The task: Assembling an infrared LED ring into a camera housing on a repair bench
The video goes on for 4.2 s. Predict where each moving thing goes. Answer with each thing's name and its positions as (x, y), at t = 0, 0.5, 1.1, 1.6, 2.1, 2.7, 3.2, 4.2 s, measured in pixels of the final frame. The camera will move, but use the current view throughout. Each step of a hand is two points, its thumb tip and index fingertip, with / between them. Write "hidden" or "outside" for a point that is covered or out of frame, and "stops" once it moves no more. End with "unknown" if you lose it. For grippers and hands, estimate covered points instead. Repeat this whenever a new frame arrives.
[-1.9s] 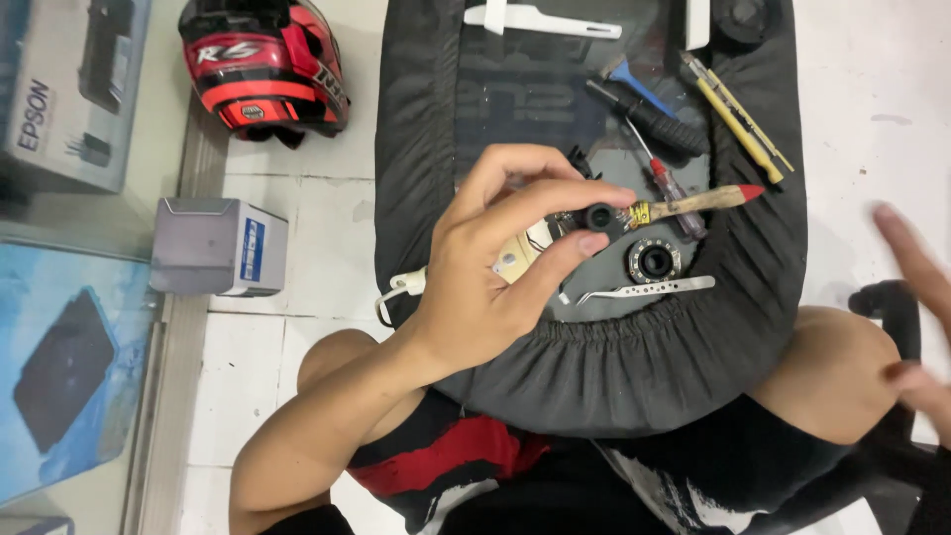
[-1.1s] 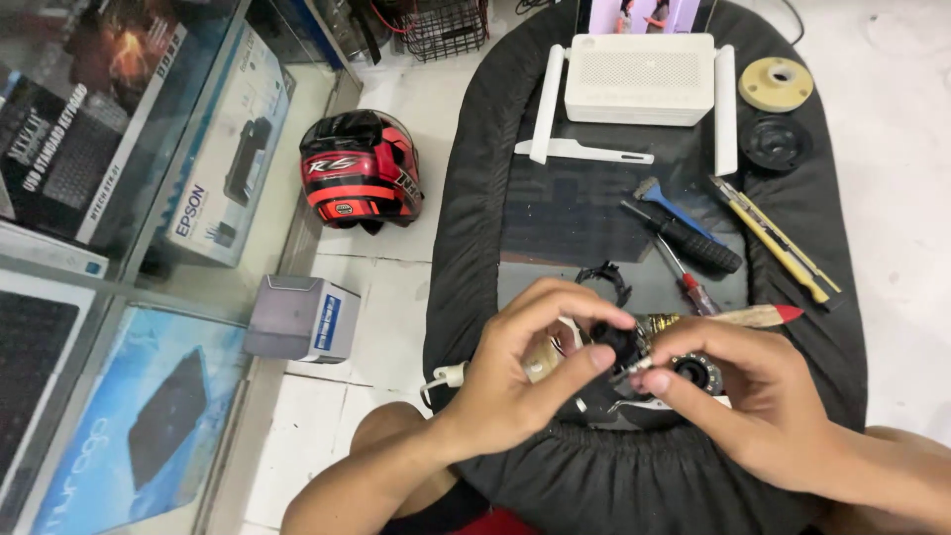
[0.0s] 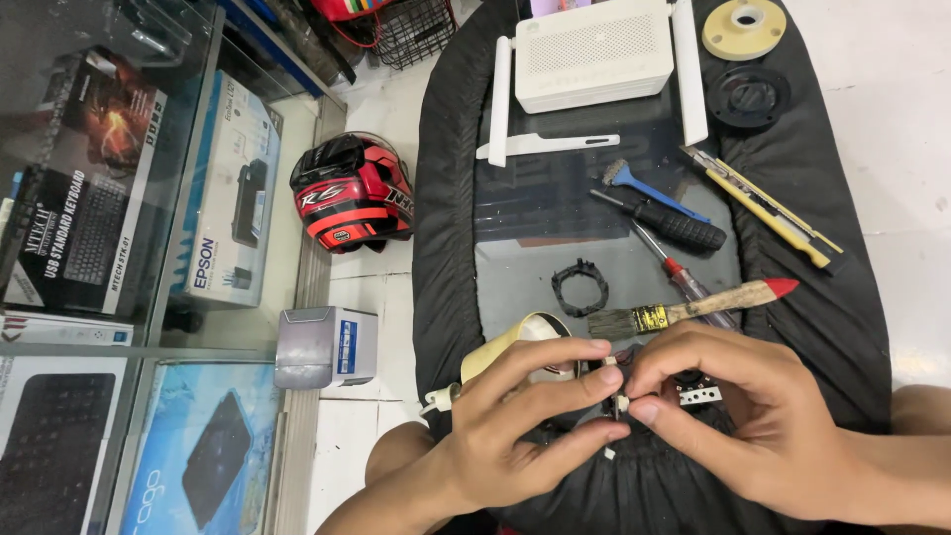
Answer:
camera circuit board with lens: (612, 395) (621, 410) (622, 414) (589, 394) (591, 393) (618, 401) (614, 393) (543, 371)
left hand: (626, 425)/(606, 377) (634, 445)/(612, 383) (636, 447)/(618, 389) (587, 414)/(598, 361) (559, 387)/(603, 349) (605, 411)/(630, 360) (622, 435)/(625, 357) (564, 414)/(531, 340)
right hand: (639, 407)/(631, 399) (644, 415)/(643, 397) (641, 415)/(632, 400) (701, 368)/(662, 334) (651, 390)/(650, 351) (663, 414)/(651, 402) (664, 420)/(654, 394) (631, 352)/(637, 326)

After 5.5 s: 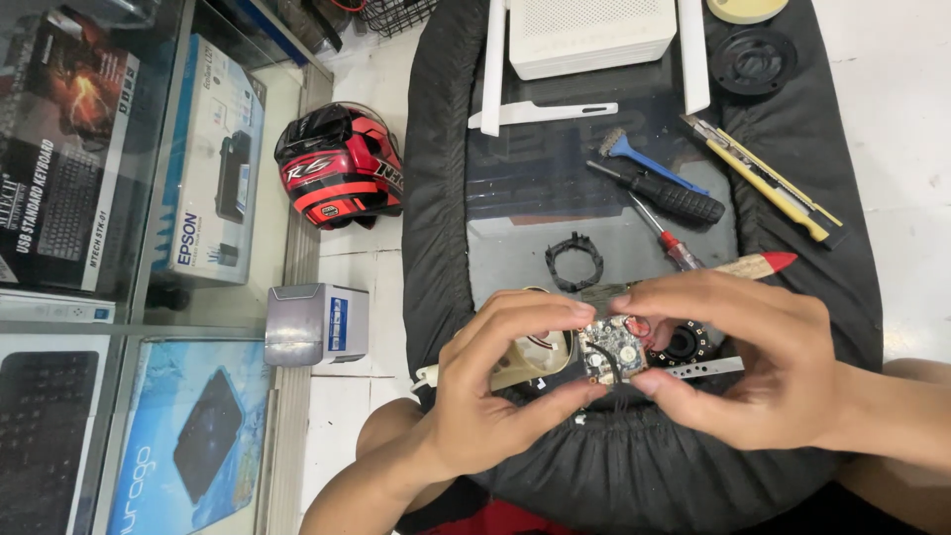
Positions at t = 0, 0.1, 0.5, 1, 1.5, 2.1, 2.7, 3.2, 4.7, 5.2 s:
camera circuit board with lens: (612, 348) (613, 344) (604, 345) (601, 352) (600, 355) (599, 360) (593, 356) (650, 303) (654, 297) (665, 324)
cream cylindrical camera housing: (528, 354) (528, 354) (528, 354) (528, 354) (528, 354) (528, 354) (528, 354) (528, 354) (546, 387) (550, 375)
left hand: (602, 385)/(582, 320) (604, 381)/(580, 316) (589, 376)/(572, 319) (604, 392)/(572, 322) (607, 389)/(578, 323) (605, 400)/(577, 329) (603, 387)/(575, 329) (557, 347)/(530, 242) (556, 393)/(575, 345) (563, 390)/(562, 382)
right hand: (637, 376)/(628, 307) (639, 372)/(630, 296) (632, 370)/(624, 305) (623, 379)/(619, 315) (622, 386)/(617, 316) (627, 393)/(615, 320) (623, 391)/(611, 320) (681, 322)/(658, 268) (687, 332)/(657, 252) (694, 361)/(674, 273)

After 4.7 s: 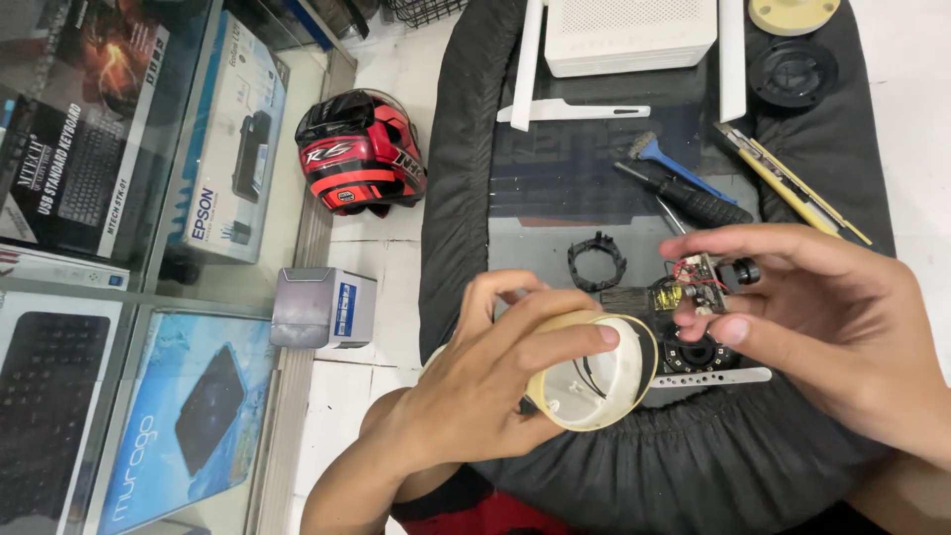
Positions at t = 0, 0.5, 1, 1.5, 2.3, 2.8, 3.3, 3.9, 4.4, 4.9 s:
camera circuit board with lens: (709, 284) (718, 310) (710, 203) (681, 244) (668, 236) stops
infrared LED ring board: (695, 351) (695, 351) (695, 351) (695, 351) (695, 351) (695, 351) (686, 344) (678, 347) (667, 329) (669, 333)
cream cylindrical camera housing: (585, 370) (587, 359) (561, 316) (569, 324) (571, 340) (571, 337) (568, 335) (567, 333) stops
left hand: (580, 382)/(608, 335) (588, 381)/(589, 372) (563, 360)/(554, 356) (564, 375)/(590, 330) (577, 368)/(575, 327) (577, 365)/(576, 324) (578, 362)/(573, 320) (579, 364)/(574, 318) (567, 365)/(575, 310) (563, 364)/(571, 312)
right hand: (719, 331)/(693, 250) (726, 359)/(711, 271) (694, 234)/(708, 177) (664, 262)/(658, 219) (703, 269)/(693, 246) (741, 335)/(662, 327) (712, 360)/(680, 330) (685, 363)/(654, 342) (707, 340)/(700, 343) (714, 347)/(718, 345)

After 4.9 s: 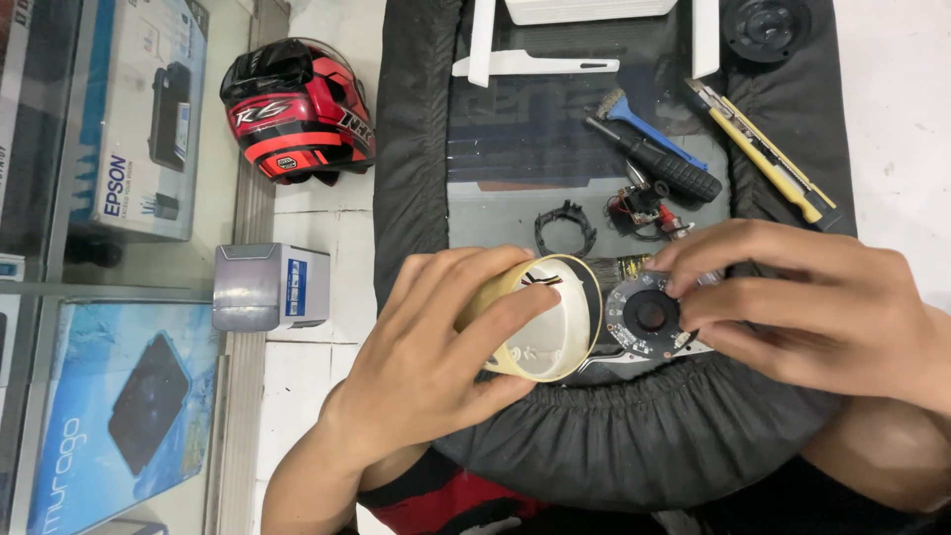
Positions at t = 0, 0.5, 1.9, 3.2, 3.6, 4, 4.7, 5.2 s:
infrared LED ring board: (649, 315) (670, 369) (695, 255) (663, 349) (650, 385) (640, 386) (641, 365) (640, 364)
cream cylindrical camera housing: (533, 318) (549, 361) (533, 334) (568, 345) (575, 359) (570, 369) (564, 374) (564, 377)
left hand: (535, 352)/(544, 297) (540, 379)/(552, 358) (530, 374)/(510, 343) (571, 373)/(542, 331) (563, 407)/(548, 373) (558, 420)/(568, 369) (560, 426)/(570, 364) (562, 430)/(573, 362)
right hand: (696, 328)/(698, 325) (724, 389)/(707, 376) (698, 284)/(730, 225) (711, 362)/(705, 341) (696, 398)/(709, 401) (683, 395)/(694, 390) (678, 368)/(707, 371) (678, 358)/(703, 368)

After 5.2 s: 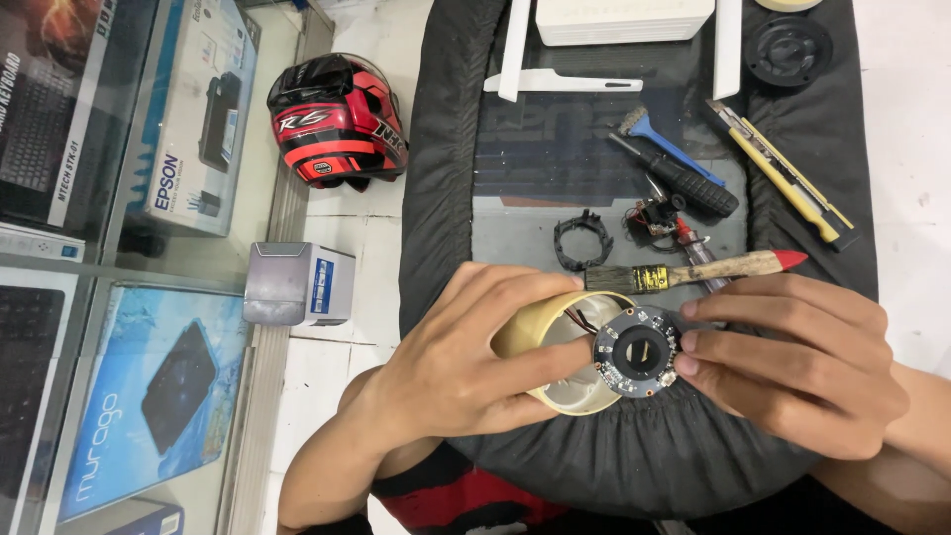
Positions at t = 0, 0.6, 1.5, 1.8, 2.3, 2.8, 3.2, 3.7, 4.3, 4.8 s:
camera circuit board with lens: (655, 218) (655, 218) (655, 218) (655, 218) (655, 218) (668, 217) (677, 217) (692, 194) (724, 176) (686, 259)
infrared LED ring board: (639, 352) (650, 337) (713, 206) (654, 319) (641, 306) (641, 306) (641, 306) (663, 324) (692, 348) (577, 280)
cream cylindrical camera housing: (566, 351) (567, 349) (567, 330) (553, 325) (545, 320) (529, 337) stops
left hand: (564, 405)/(579, 351) (575, 380)/(592, 342) (562, 375)/(563, 329) (539, 374)/(558, 325) (547, 377)/(569, 290) (579, 387)/(575, 273) (615, 353)/(598, 286) (631, 326)/(655, 319) (652, 357)/(702, 311) (570, 327)/(589, 245)
right hand: (677, 352)/(700, 363) (679, 344)/(700, 343) (729, 230)/(756, 213) (670, 329)/(686, 333) (691, 209)/(686, 164) (676, 222)/(678, 197) (694, 216)/(675, 208) (704, 199)/(690, 178) (729, 177)/(724, 150) (685, 293)/(659, 234)

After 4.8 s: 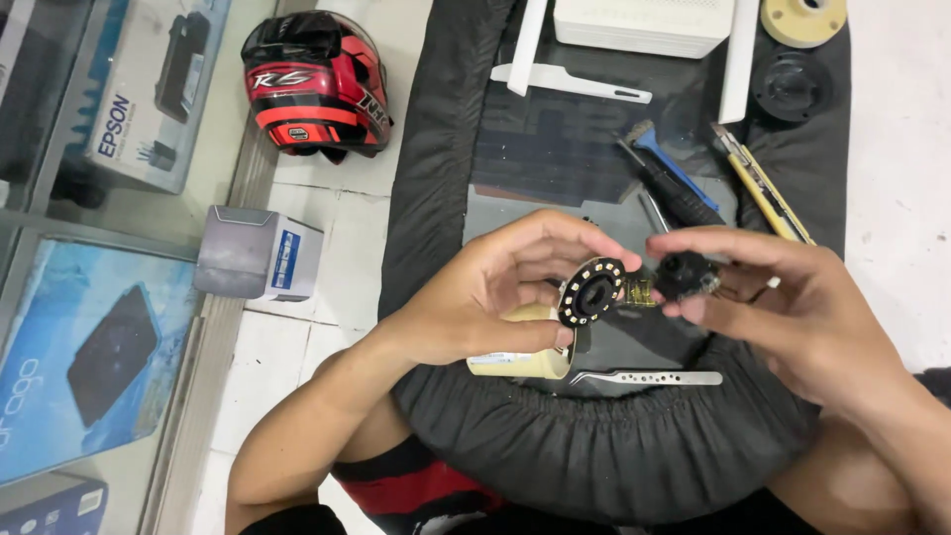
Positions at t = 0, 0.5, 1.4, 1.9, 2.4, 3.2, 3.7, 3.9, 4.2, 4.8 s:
camera circuit board with lens: (687, 278) (663, 323) (671, 314) (667, 311) (668, 303) (680, 307) (668, 315) (664, 316) (660, 309) (655, 314)
infrared LED ring board: (591, 291) (584, 300) (563, 254) (550, 255) (562, 267) (543, 267) (593, 302) (602, 311) (611, 323) (615, 340)
left hand: (583, 339)/(611, 258) (573, 339)/(599, 269) (523, 256)/(541, 257) (509, 251)/(500, 282) (526, 277)/(521, 286) (519, 263)/(579, 249) (602, 361)/(612, 254) (612, 366)/(618, 262) (617, 360)/(613, 276) (621, 371)/(617, 304)
right hand: (683, 312)/(663, 250) (666, 374)/(673, 290) (667, 363)/(677, 276) (667, 354)/(683, 276) (672, 344)/(686, 280) (684, 342)/(694, 277) (670, 362)/(687, 278) (662, 365)/(674, 281) (659, 355)/(664, 277) (654, 342)/(640, 284)

